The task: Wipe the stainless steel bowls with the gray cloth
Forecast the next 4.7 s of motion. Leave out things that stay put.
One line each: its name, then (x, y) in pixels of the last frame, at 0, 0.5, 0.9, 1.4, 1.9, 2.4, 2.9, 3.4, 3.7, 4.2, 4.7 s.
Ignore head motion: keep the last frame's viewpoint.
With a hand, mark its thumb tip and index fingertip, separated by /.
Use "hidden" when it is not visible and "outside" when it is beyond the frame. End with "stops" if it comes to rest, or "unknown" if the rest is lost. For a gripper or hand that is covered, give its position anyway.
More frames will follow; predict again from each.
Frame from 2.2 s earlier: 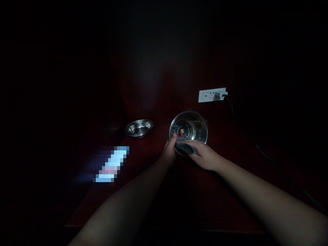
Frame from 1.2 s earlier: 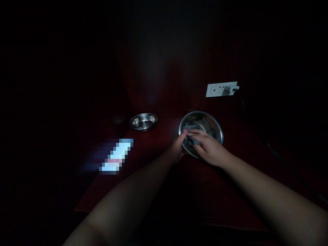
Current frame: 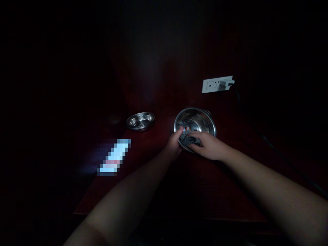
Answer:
right hand: (189, 145)/(188, 146) (190, 144)/(189, 143) (190, 144)/(188, 140) (194, 142)/(184, 135) (193, 145)/(182, 134) (194, 141)/(183, 137) (193, 144)/(185, 143) (192, 143)/(191, 145) stops

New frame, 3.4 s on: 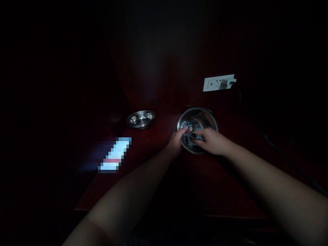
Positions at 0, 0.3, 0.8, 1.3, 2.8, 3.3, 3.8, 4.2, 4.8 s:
gray cloth: (191, 139) (191, 139) (190, 139) (190, 140) (191, 140) (190, 140) (191, 139) (194, 136) (191, 130)
right hand: (193, 141)/(191, 144) (195, 141)/(191, 143) (195, 142)/(190, 143) (194, 143)/(190, 144) (195, 146)/(191, 143) (196, 146)/(190, 143) (196, 143)/(189, 140) (195, 139)/(185, 134) (199, 142)/(185, 125)

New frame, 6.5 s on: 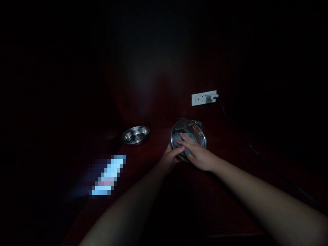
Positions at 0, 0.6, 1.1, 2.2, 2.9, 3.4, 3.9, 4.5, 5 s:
gray cloth: (184, 142) (180, 149) (181, 152) (185, 145) (185, 141) (184, 142) (184, 144) (183, 151) (180, 153)
left hand: (183, 148)/(180, 138) (178, 146)/(180, 140) (176, 144)/(178, 140) (178, 147)/(176, 138) (178, 145)/(180, 140) (184, 149)/(182, 138) (179, 147)/(181, 140) (176, 144)/(176, 138) (171, 138)/(180, 138)
right hand: (187, 153)/(176, 141) (183, 158)/(173, 146) (185, 159)/(174, 155) (191, 152)/(183, 145) (192, 153)/(179, 140) (188, 153)/(176, 143) (190, 154)/(178, 144) (188, 155)/(180, 151) (181, 157)/(172, 150)

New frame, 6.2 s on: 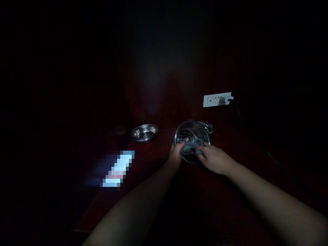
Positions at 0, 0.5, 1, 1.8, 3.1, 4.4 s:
large stainless steel bowl: (192, 141) (189, 139) (191, 140) (193, 141) (199, 144) (193, 141)
gray cloth: (191, 148) (189, 150) (209, 137) (192, 150) (195, 143) (195, 141)
right hand: (197, 153)/(194, 153) (196, 155)/(196, 157) (215, 130)/(208, 130) (199, 156)/(196, 154) (199, 154)/(190, 141) (202, 147)/(198, 142)

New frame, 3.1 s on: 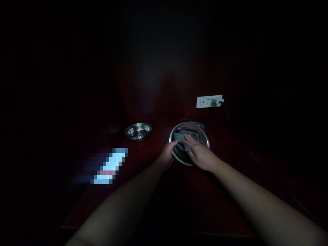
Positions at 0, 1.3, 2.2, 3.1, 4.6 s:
large stainless steel bowl: (190, 143) (185, 140) (180, 139) (183, 141) (185, 144)
gray cloth: (186, 142) (186, 140) (201, 130) (201, 141) (201, 144)
left hand: (177, 141)/(182, 141) (174, 139)/(176, 138) (170, 139)/(172, 136) (172, 140)/(174, 138) (174, 142)/(179, 139)
right hand: (189, 152)/(181, 140) (193, 146)/(189, 142) (202, 132)/(197, 130) (200, 132)/(201, 135) (200, 131)/(198, 136)

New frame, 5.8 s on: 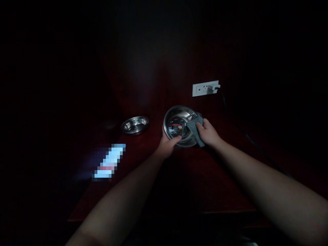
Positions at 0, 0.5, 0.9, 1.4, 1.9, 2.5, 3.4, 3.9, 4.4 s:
large stainless steel bowl: (181, 126) (184, 129) (182, 127) (180, 128) (178, 126) (175, 127) (179, 128) (181, 130) (186, 134)
left hand: (181, 137)/(173, 123) (177, 140)/(175, 128) (177, 135)/(169, 124) (176, 134)/(171, 127) (174, 136)/(168, 123) (170, 134)/(166, 125) (172, 136)/(170, 125) (174, 138)/(174, 128) (178, 140)/(176, 129)

